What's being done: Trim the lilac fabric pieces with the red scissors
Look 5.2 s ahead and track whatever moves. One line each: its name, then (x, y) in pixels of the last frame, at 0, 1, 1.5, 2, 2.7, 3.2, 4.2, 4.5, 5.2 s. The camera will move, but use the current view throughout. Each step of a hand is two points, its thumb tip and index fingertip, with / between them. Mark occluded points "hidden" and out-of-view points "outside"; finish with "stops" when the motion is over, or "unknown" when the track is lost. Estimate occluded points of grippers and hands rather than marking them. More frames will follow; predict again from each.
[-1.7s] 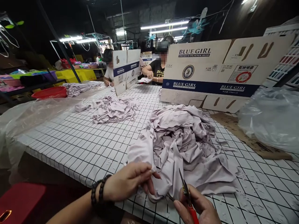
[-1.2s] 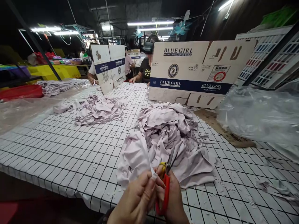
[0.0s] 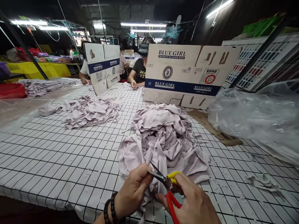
red and yellow scissors: (170, 187) (168, 188) (168, 187) (167, 187) (130, 133) (145, 116) (166, 177) (128, 178) (140, 176)
lilac fabric piece: (134, 157) (133, 158) (133, 158) (133, 158) (109, 171) (87, 144) (118, 172) (114, 174) (110, 175)
left hand: (153, 173)/(151, 186) (152, 173)/(151, 186) (152, 173)/(154, 185) (150, 172)/(155, 184) (80, 181)/(79, 200) unknown
right hand: (163, 192)/(170, 189) (161, 190)/(173, 196) (161, 188)/(175, 199) (160, 188)/(175, 200) (128, 136)/(132, 135) (129, 130)/(140, 134) (147, 183)/(152, 183) (131, 185)/(125, 182) (125, 182)/(132, 175)

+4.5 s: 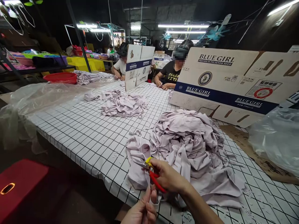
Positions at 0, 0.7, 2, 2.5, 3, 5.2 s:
red and yellow scissors: (152, 171) (166, 173) (176, 187) (176, 187) (177, 189) (193, 156)
left hand: (153, 188)/(152, 188) (156, 171)/(163, 171) (159, 176)/(162, 187) (160, 177)/(163, 186) (160, 176)/(159, 189) (159, 141)/(162, 143)
right hand: (153, 178)/(149, 174) (152, 173)/(157, 170) (168, 199)/(180, 193) (169, 199)/(182, 196) (167, 193)/(186, 199) (181, 148)/(178, 157)

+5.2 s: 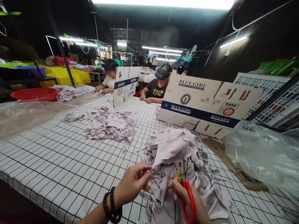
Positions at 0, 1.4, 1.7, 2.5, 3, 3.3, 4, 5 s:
red and yellow scissors: (185, 187) (236, 174) (196, 139) (181, 161) (169, 170) (189, 186) (186, 199) (186, 204)
lilac fabric piece: (168, 156) (213, 181) (214, 180) (170, 173) (161, 186) (171, 199) (176, 221) (174, 221)
right hand: (174, 178)/(172, 187) (223, 166)/(223, 168) (189, 145)/(191, 140) (168, 162)/(173, 159) (159, 174)/(161, 171) (174, 192)/(180, 187) (179, 211)/(187, 204) (178, 207)/(196, 213)

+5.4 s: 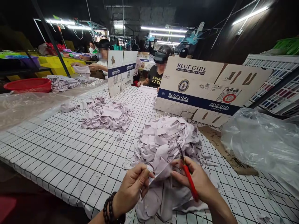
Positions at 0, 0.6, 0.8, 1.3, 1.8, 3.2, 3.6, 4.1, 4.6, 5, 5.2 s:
red and yellow scissors: (187, 170) (174, 164) (160, 183) (176, 183) (158, 168) (165, 184) (166, 186) (170, 188) (176, 185) (175, 183) (180, 184)
lilac fabric piece: (158, 187) (135, 167) (128, 167) (127, 167) (121, 169) (123, 170) (123, 169) (123, 169) (127, 170) (110, 128) (116, 116)
left hand: (148, 170)/(152, 178) (120, 158)/(119, 158) (143, 171)/(146, 189) (155, 173)/(159, 179) (146, 166)/(150, 173) (150, 174)/(151, 187) (151, 175)/(150, 188) (150, 172)/(153, 181) (130, 182)/(127, 178) (109, 110)/(107, 112) (133, 119)/(130, 117)
right hand: (169, 173)/(173, 169) (167, 160)/(170, 159) (164, 176)/(157, 177) (160, 180)/(163, 172) (144, 166)/(151, 165) (161, 187)/(165, 186) (161, 187)/(169, 192) (162, 183)/(174, 189) (164, 186)/(174, 191) (163, 187)/(172, 191) (168, 179)/(174, 181)

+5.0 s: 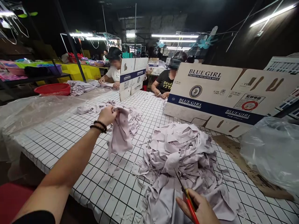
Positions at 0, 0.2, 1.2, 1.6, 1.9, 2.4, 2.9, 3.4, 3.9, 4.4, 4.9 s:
red and yellow scissors: (187, 197) (193, 199) (181, 173) (202, 178) (201, 182) (219, 183) (189, 160) (192, 178) (203, 192) (203, 199) (177, 153)
lilac fabric piece: (121, 132) (127, 120) hidden hidden hidden hidden hidden hidden hidden hidden hidden
lilac fabric piece: hidden hidden (159, 181) (160, 182) (166, 187) (178, 191) (182, 199) (170, 194) (173, 208) (185, 200) (169, 186)
left hand: (121, 114)/(118, 116) (143, 124)/(140, 121) (161, 151)/(151, 150) (147, 152)/(141, 153) (160, 165)/(162, 159) (183, 179)/(183, 182) (185, 175)/(184, 181) (170, 171)/(166, 165) (194, 208)/(175, 194) (199, 182)/(196, 189) (171, 199)/(173, 207)
right hand: (174, 200)/(184, 205) (179, 191)/(186, 195) (173, 172)/(177, 168) (188, 172)/(194, 172) (186, 178)/(192, 178) (199, 177)/(206, 176) (179, 162)/(183, 156) (178, 186)/(184, 181) (196, 202)/(196, 193) (185, 189)/(191, 187) (173, 162)/(175, 154)

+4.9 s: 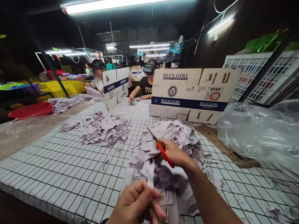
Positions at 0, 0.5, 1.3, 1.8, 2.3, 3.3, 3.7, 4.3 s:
red and yellow scissors: (160, 147) (191, 170) (185, 181) (196, 196) (183, 198) (183, 201) (187, 199) (172, 174)
lilac fabric piece: (154, 177) (163, 181) (163, 181) (167, 186) (166, 184) (163, 183) (164, 184) (149, 195)
left hand: (154, 185)/(158, 193) (158, 170)/(163, 176) (162, 174)/(167, 180) (165, 178)/(170, 187) (165, 186)/(168, 191) (164, 186)/(168, 195) (163, 182)/(167, 193) (127, 196)/(119, 214)
right hand: (158, 156)/(159, 149) (174, 179)/(179, 171) (170, 179)/(176, 175) (181, 202)/(187, 191) (176, 206)/(187, 203) (175, 202)/(192, 209) (175, 198)/(191, 205) (167, 174)/(166, 170)

